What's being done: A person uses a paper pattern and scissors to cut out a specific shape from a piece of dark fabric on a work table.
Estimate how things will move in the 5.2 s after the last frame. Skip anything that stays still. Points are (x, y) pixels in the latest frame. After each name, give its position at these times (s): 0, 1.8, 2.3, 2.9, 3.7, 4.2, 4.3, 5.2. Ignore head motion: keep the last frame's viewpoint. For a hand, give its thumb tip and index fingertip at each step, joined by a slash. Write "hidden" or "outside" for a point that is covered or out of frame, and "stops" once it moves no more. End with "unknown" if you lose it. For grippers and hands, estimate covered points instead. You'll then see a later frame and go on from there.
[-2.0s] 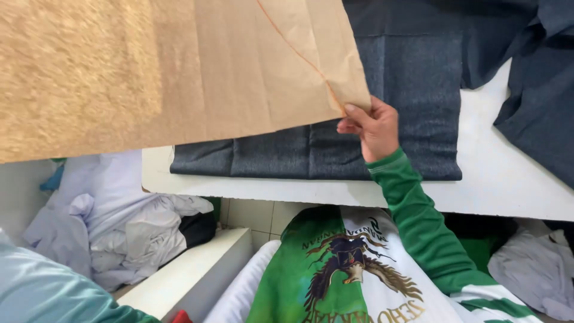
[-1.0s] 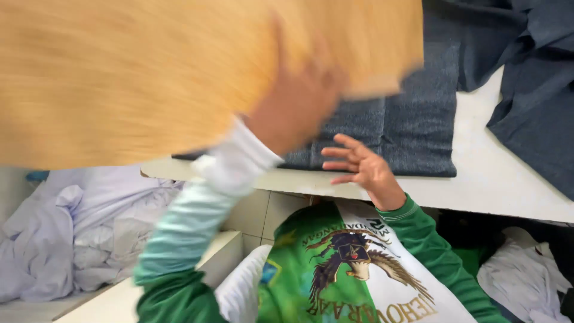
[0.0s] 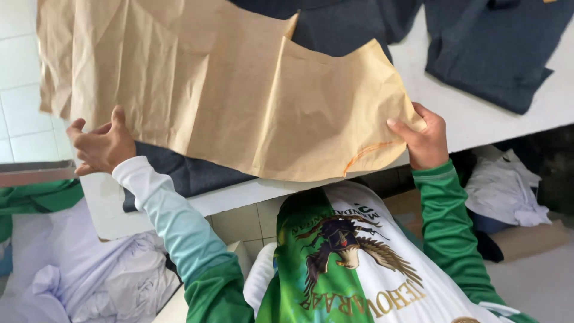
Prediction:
brown paper pattern: (206, 90) (198, 117) (200, 125) (207, 126) (204, 120) stops
right hand: (389, 122)/(392, 111) (378, 95)/(403, 97) (394, 118)/(401, 98) (389, 133)/(383, 124) (387, 135)/(382, 129) (391, 138)/(388, 130) (391, 138)/(389, 129) (393, 136)/(398, 124)

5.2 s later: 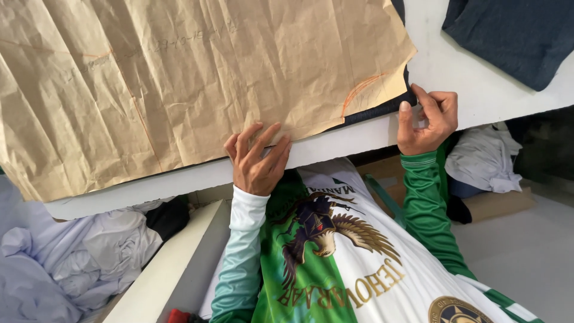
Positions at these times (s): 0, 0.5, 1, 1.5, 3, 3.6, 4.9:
brown paper pattern: (175, 72) (185, 67) (195, 58) (198, 61) (193, 66) stops
left hand: (290, 142)/(290, 142) (293, 139)/(293, 140) (298, 136)/(297, 137) (288, 137)/(291, 135) (290, 139)/(291, 136) (281, 140)/(283, 134) (224, 153)/(234, 145)
right hand: (406, 100)/(413, 84) (416, 96)/(419, 82) (405, 95)/(416, 71) (403, 87)/(398, 83) (391, 102)/(390, 99) (393, 101)/(389, 98) (395, 97)/(391, 94)

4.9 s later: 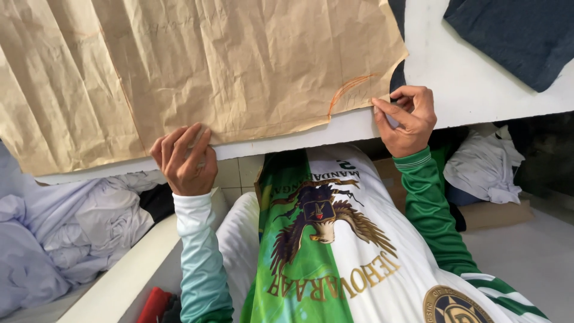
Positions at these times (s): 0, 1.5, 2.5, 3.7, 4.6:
brown paper pattern: (170, 52) (174, 50) (186, 49) (178, 55) (176, 63)
left hand: (202, 141)/(212, 134) (301, 115)/(286, 82) (302, 113)/(287, 81) (178, 137)/(200, 116) (133, 144)/(144, 113)

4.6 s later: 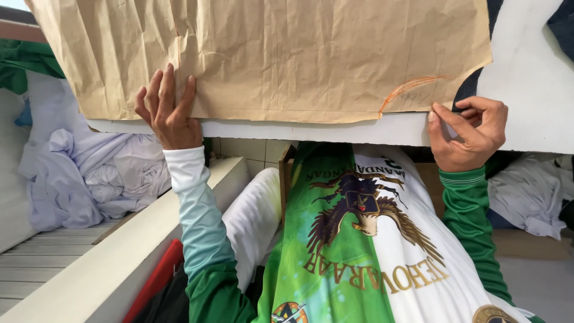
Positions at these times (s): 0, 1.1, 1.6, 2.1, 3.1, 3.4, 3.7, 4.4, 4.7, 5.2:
brown paper pattern: (233, 31) (239, 19) (235, 21) (233, 18) (226, 18) (226, 24) (223, 28) (223, 25) (227, 15) (234, 14)
left hand: (177, 108)/(193, 79) (182, 111)/(195, 85) (175, 114)/(184, 84) (175, 113)/(183, 81) (177, 119)/(166, 78) (210, 109)/(224, 106) (216, 109)/(232, 107) (227, 113)/(233, 109) (235, 113)/(229, 106) (380, 93)/(391, 41)
right hand: (437, 107)/(437, 104) (456, 108)/(456, 102) (453, 110)/(454, 104) (449, 110)/(448, 104) (442, 110)/(444, 106) (440, 107)/(441, 107) (436, 108)/(436, 107) (439, 108)/(440, 105) (441, 109)/(443, 105) (440, 112)/(442, 110)

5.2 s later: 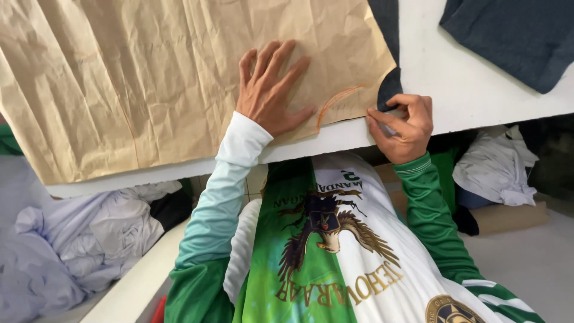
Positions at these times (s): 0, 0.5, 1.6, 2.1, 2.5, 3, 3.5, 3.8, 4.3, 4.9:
brown paper pattern: (169, 65) (176, 77) stops
dark ring-shaped weight: hidden hidden hidden hidden hidden (202, 67) (215, 71) (215, 75) stops
left hand: (313, 106)/(306, 62) (315, 108)/(307, 61) (313, 112)/(309, 61) (316, 113)/(313, 61) (316, 115)/(313, 65) (309, 118)/(313, 77) (322, 119)/(311, 75) (318, 117)/(312, 67) (304, 109)/(309, 69) (312, 123)/(315, 65)

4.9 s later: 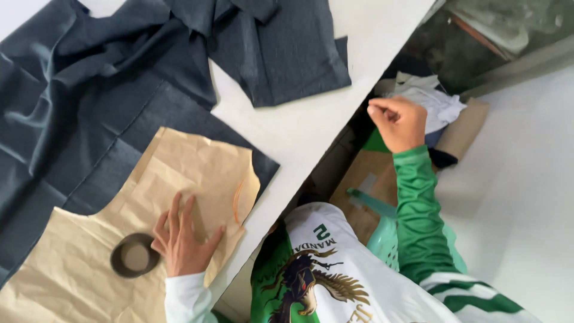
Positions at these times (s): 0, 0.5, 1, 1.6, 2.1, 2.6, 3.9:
wooden ruler: hidden outside (247, 63) (201, 191) (182, 220) (188, 214) (187, 211)
left hand: (224, 229)/(191, 195) (229, 234)/(189, 199) (208, 225)/(174, 206) (182, 240)/(149, 215) (184, 234)/(167, 214) (210, 231)/(176, 210) (206, 229)/(172, 207)
right hand: (372, 105)/(372, 102) outside unknown

